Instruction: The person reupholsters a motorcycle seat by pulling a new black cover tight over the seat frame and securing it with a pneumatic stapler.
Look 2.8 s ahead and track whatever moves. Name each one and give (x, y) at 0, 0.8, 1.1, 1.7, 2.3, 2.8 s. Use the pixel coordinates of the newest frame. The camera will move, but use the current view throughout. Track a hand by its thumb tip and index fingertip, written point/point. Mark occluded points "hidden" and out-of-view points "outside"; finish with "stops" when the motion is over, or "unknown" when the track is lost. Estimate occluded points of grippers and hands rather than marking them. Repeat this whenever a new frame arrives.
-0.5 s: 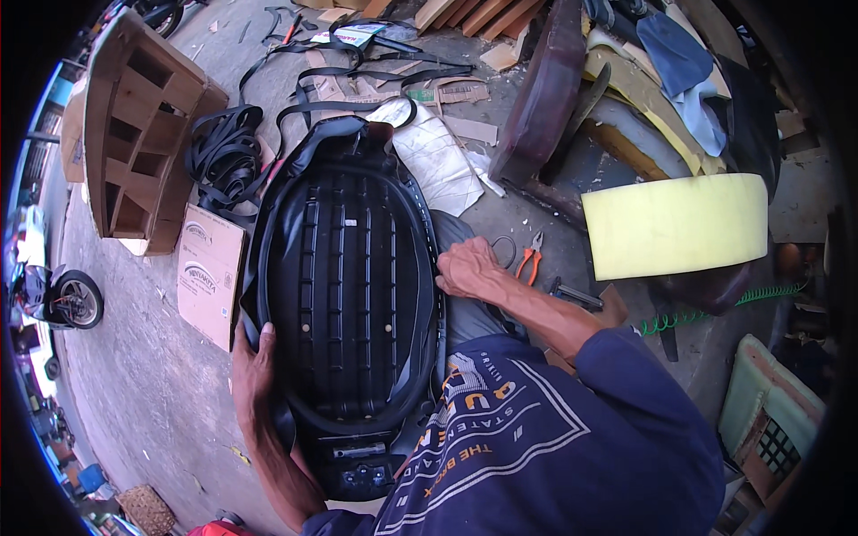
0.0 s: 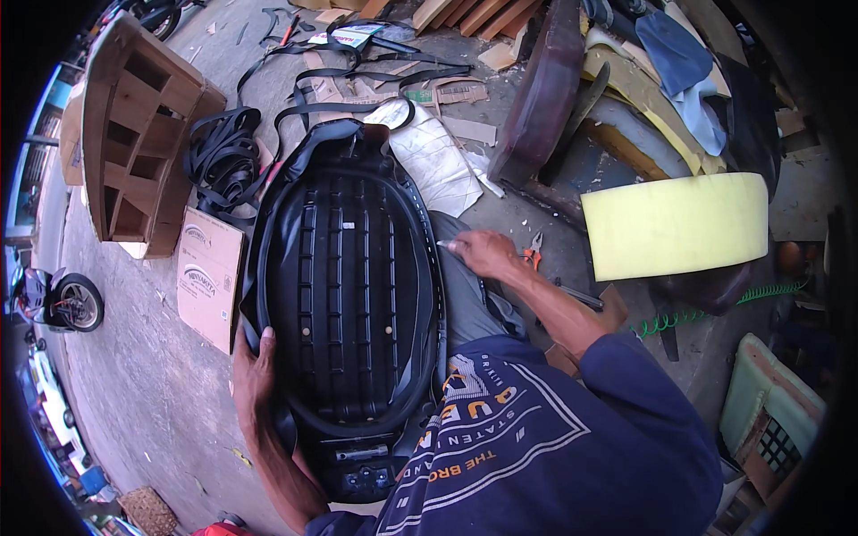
right hand: (449, 245)/(467, 243) (443, 248)/(453, 249) (448, 255)/(451, 253) (446, 252)/(456, 254) (426, 234)/(435, 237) (441, 242)/(452, 233)

